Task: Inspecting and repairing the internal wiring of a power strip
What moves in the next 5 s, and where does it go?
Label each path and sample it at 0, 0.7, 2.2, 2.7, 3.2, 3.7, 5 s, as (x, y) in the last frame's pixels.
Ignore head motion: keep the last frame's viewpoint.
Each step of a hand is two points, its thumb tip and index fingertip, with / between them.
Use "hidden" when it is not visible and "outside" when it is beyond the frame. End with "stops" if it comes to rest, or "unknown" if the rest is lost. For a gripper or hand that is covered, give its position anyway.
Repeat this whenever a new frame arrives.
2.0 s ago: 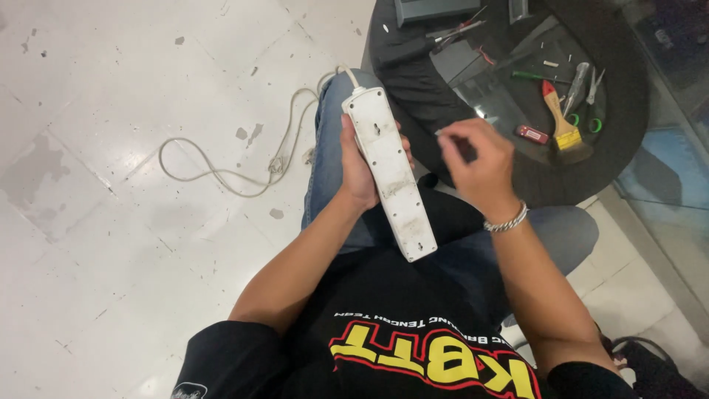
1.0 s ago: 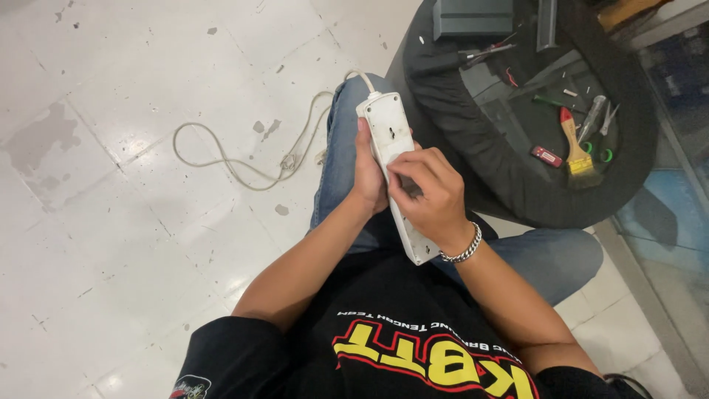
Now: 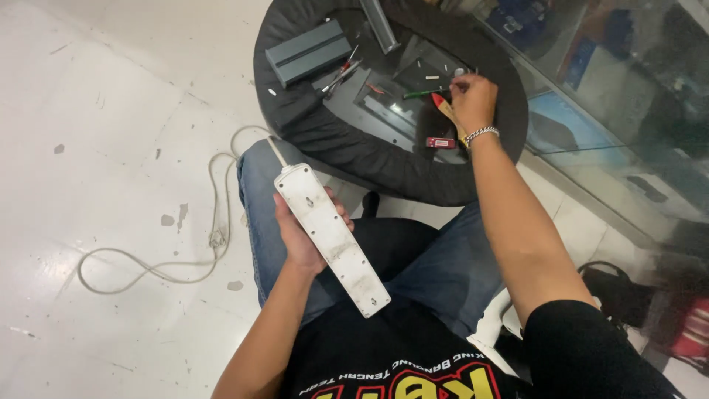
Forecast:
white power strip: (332, 238) (327, 229) (310, 220) (300, 219) (304, 230) (297, 233) (308, 235)
small screw: hidden hidden (392, 211) (352, 234) (352, 237) hidden (334, 287)
left hand: (274, 196)/(333, 193) (271, 188)/(328, 190) (235, 188)/(301, 172) (228, 189)/(295, 178) (229, 199)/(298, 188) (214, 211)/(285, 194) (236, 206)/(304, 195)
right hand: (452, 85)/(451, 81) (447, 66)/(446, 54) (395, 209)/(390, 207) (355, 238)/(349, 227) (355, 236)/(348, 230) (365, 266)/(359, 251) (334, 284)/(338, 289)

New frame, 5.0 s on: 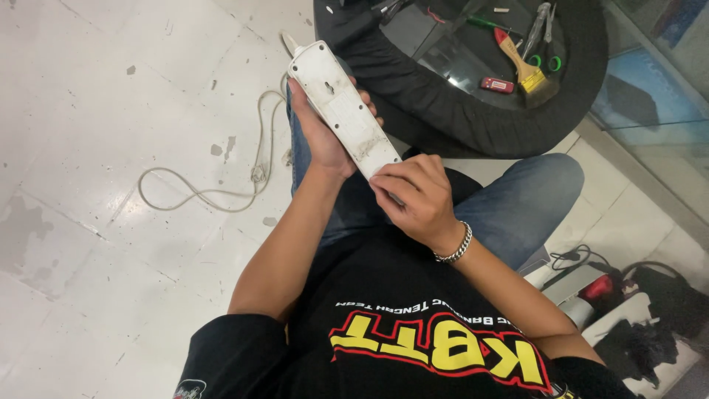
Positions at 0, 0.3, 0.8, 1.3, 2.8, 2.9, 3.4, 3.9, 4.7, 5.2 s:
white power strip: (352, 129) (353, 125) (353, 115) (350, 108) (317, 103) (329, 102) (398, 98) (381, 105) (378, 113) (382, 106)
small screw: hidden hidden hidden hidden hidden hidden (476, 175) (462, 176) (449, 186) hidden
left hand: (288, 85)/(354, 86) (285, 81)/(353, 81) (286, 71)/(354, 65) (291, 58)/(354, 63) (247, 70)/(305, 64) (261, 64)/(320, 62) (344, 45)/(396, 43) (325, 58)/(382, 44) (320, 67)/(375, 51) (325, 59)/(378, 45)
right hand: (372, 178)/(375, 181) (381, 183)/(389, 178) (377, 178)/(391, 149) (508, 10)/(508, 4) unknown

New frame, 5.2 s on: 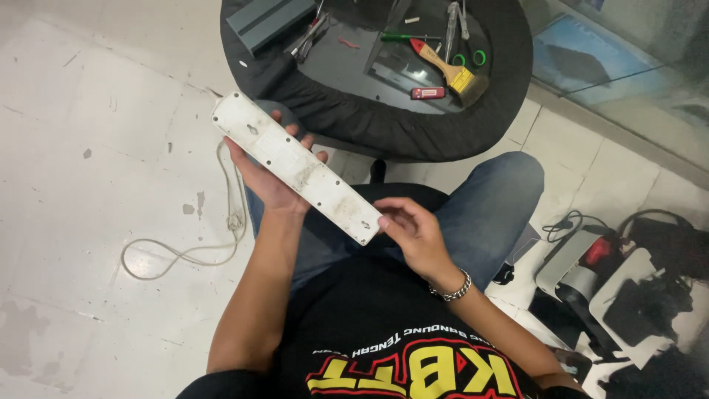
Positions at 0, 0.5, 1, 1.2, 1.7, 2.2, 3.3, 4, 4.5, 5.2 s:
white power strip: (299, 168) (291, 155) (285, 151) (280, 148) (278, 161) (276, 162) (280, 162) (288, 155) (273, 129) (274, 135)
green screwdriver: (405, 38) (405, 38) (405, 38) (399, 39) (397, 39) (402, 41) (382, 32) (350, 56) stops
paintbrush with red-tipped handle: (451, 72) (451, 72) (451, 72) (451, 72) (451, 72) (451, 72) hidden (411, 69) (423, 78) (423, 78)
left hand: (226, 142)/(277, 113) (233, 135)/(286, 108) (230, 136)/(283, 105) (226, 131)/(280, 108) (221, 142)/(277, 112) (216, 144)/(272, 112) (221, 145)/(276, 114) (241, 137)/(281, 106) (220, 113)/(281, 96) (221, 119)/(282, 104)
right hand: (380, 220)/(378, 202) (402, 142)/(400, 137) (425, 35)/(433, 35) (418, 34)/(431, 38) (425, 38)/(429, 35) (429, 37)/(428, 38) (392, 59)/(396, 52) (420, 55)/(422, 55) (328, 200)/(326, 203) (344, 215)/(338, 206)

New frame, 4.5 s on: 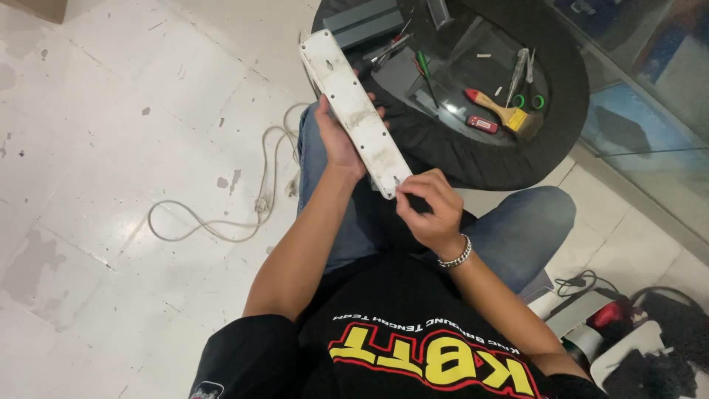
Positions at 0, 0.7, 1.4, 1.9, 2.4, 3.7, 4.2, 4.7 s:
white power strip: (356, 114) (360, 118) (354, 118) (363, 129) (373, 139) (340, 144) stops
clear tester screwdriver: (516, 75) (516, 75) (521, 63) (534, 54) (537, 128) (475, 79) (467, 55) (467, 55)
left hand: (316, 89)/(371, 86) (319, 93)/(373, 93) (322, 92)/(359, 78) (329, 98)/(384, 106) (335, 105)/(392, 113) (308, 111)/(358, 121) (314, 111)/(361, 121) (310, 106)/(359, 116)
right hand: (399, 185)/(398, 186) (407, 204)/(406, 193) (516, 87)/(524, 86) (522, 66)/(523, 65) (523, 143)/(521, 125) (473, 94)/(482, 89) (432, 81)/(438, 74) (387, 68)/(378, 58)

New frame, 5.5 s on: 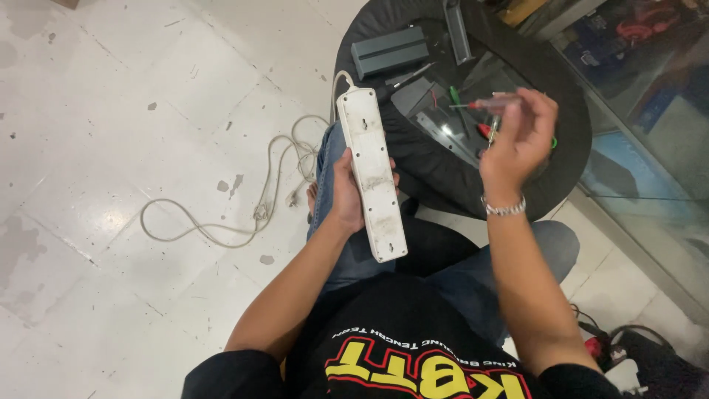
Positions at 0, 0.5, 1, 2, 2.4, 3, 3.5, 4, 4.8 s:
white power strip: (372, 174) (397, 187) (394, 198) (401, 202) stops
red-collared screwdriver: (487, 104) (480, 129) (449, 136) (436, 174) (433, 169) (430, 145) (428, 128) stops
left hand: (345, 144)/(394, 158) (367, 141)/(410, 136) (366, 148)/(417, 160) (372, 161)/(425, 181) (366, 157)/(424, 173) (369, 156)/(414, 156) (373, 153)/(414, 165) (372, 153)/(417, 174) (372, 151)/(415, 173)
right hand: (511, 106)/(515, 91) (517, 138)/(526, 126) (471, 139)/(483, 126) (441, 189)/(447, 186) (443, 184)/(447, 181) (428, 140)/(435, 136) (441, 123)/(441, 112) (435, 126)/(431, 117) (431, 127)/(443, 120)

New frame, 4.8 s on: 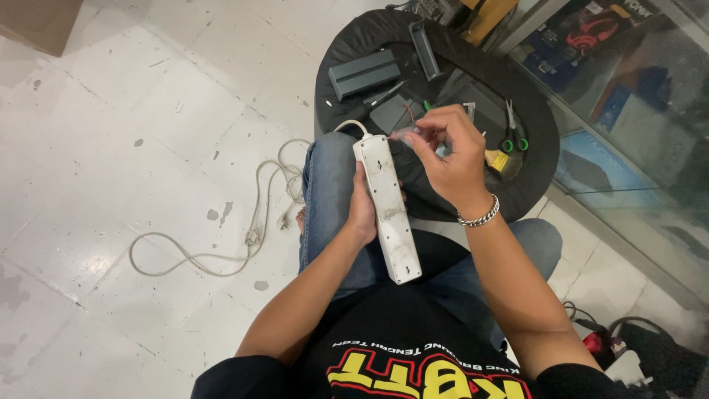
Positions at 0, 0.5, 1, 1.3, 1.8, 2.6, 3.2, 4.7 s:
red-collared screwdriver: (405, 133) (407, 141) (414, 138) (418, 136) (407, 144) stops
left hand: (357, 160)/(399, 179) (360, 162)/(397, 180) (361, 166)/(400, 186) (369, 168)/(401, 180) (364, 166)/(404, 187) (366, 171)/(398, 186) (371, 167)/(399, 179) (375, 166)/(401, 177)
right hand: (409, 129)/(418, 122) (416, 134)/(426, 132) (423, 132)/(430, 125) (429, 132)/(430, 118) (427, 147)/(424, 131) (405, 148)/(409, 135) (415, 143)/(425, 136) (415, 144)/(419, 135)

